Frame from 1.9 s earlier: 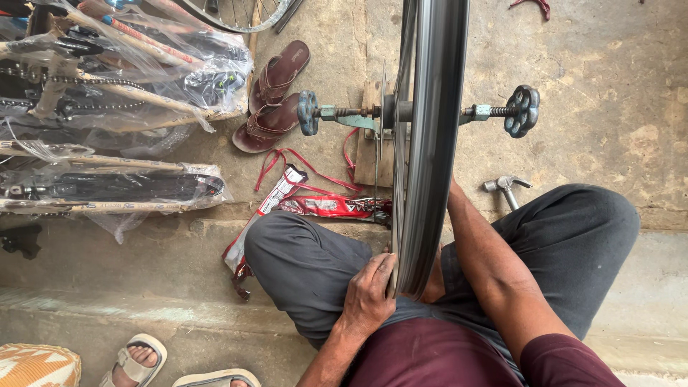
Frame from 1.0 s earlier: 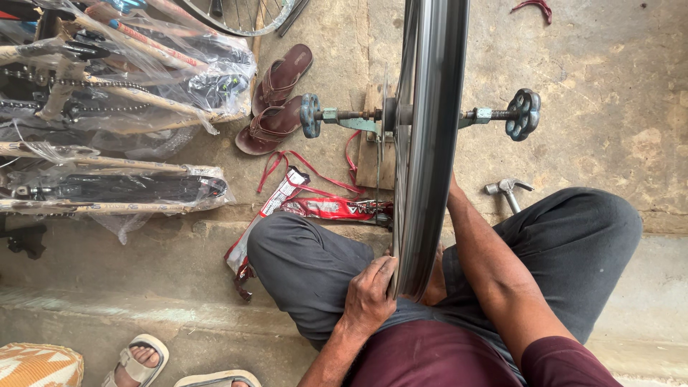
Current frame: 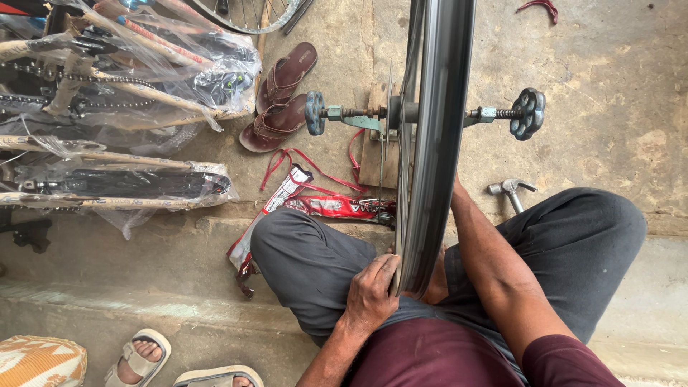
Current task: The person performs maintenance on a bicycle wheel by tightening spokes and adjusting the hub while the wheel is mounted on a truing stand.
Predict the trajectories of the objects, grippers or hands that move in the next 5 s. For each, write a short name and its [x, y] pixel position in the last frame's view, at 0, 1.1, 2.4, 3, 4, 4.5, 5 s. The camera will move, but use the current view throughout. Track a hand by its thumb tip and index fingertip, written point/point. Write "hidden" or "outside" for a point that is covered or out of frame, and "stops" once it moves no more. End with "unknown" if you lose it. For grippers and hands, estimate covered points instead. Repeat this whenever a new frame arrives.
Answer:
black spoked bicycle wheel: [433, 126] [432, 128] [424, 156] [424, 182] [423, 187] [437, 165] [430, 187]
small silver spoke wrench: hidden hidden [448, 214] hidden hidden hidden [485, 192]
left hand: [399, 273]/[395, 255] [411, 304]/[396, 277] [410, 299]/[396, 278] [426, 234]/[396, 174] [394, 223]/[393, 163] [412, 221]/[403, 160] [430, 234]/[407, 172]
right hand: [421, 149]/[417, 146] [429, 149]/[420, 151] [446, 223]/[448, 207] [437, 182]/[410, 156] [437, 209]/[419, 168] [434, 169]/[456, 179] [469, 198]/[479, 180]

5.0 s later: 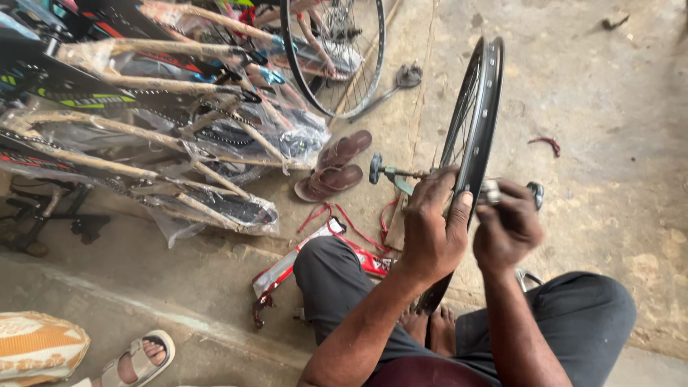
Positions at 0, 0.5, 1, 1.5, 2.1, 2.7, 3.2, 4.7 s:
black spoked bicycle wheel: [467, 167] [460, 163] [465, 171] [459, 179] [466, 187] stops
left hand: [465, 188]/[455, 162] [464, 165]/[449, 136] [470, 167]/[456, 140] [467, 177]/[454, 150] [473, 191]/[454, 160] [459, 208]/[450, 191] [443, 177]/[445, 156] [473, 194]/[454, 171]
right hand: [481, 196]/[487, 186] [465, 176]/[466, 157] [468, 187]/[475, 183] [459, 177]/[466, 174] [461, 194]/[469, 171] [479, 189]/[484, 182] [464, 197]/[452, 171] [444, 207]/[456, 206]

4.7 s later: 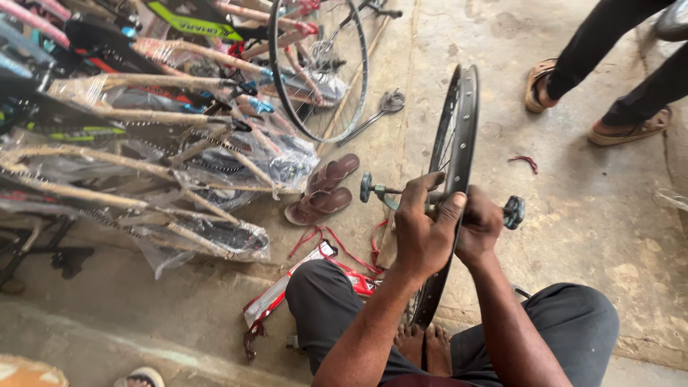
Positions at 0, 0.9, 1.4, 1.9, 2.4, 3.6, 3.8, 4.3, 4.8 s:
black spoked bicycle wheel: [451, 188] [462, 198] [462, 199] [461, 198] [458, 195] [441, 194] [440, 194] [441, 188] [449, 201]
small silver spoke wrench: hidden hidden hidden hidden hidden [560, 163] [507, 170] [507, 202] [513, 193]
left hand: [459, 195]/[441, 175] [422, 267]/[433, 270] [389, 250]/[394, 255] [399, 254]/[401, 259] [403, 262]/[403, 266] [404, 315]/[406, 301] [409, 315]/[409, 301] [408, 312]/[405, 308] [379, 188]/[375, 172]
right hand: [434, 210]/[445, 209] [493, 180]/[497, 181] [485, 182]/[493, 182] [484, 182]/[491, 184] [480, 185]/[487, 185] [532, 154]/[523, 158] [491, 171]/[490, 176] [495, 190]/[498, 190] [492, 193]/[496, 196]

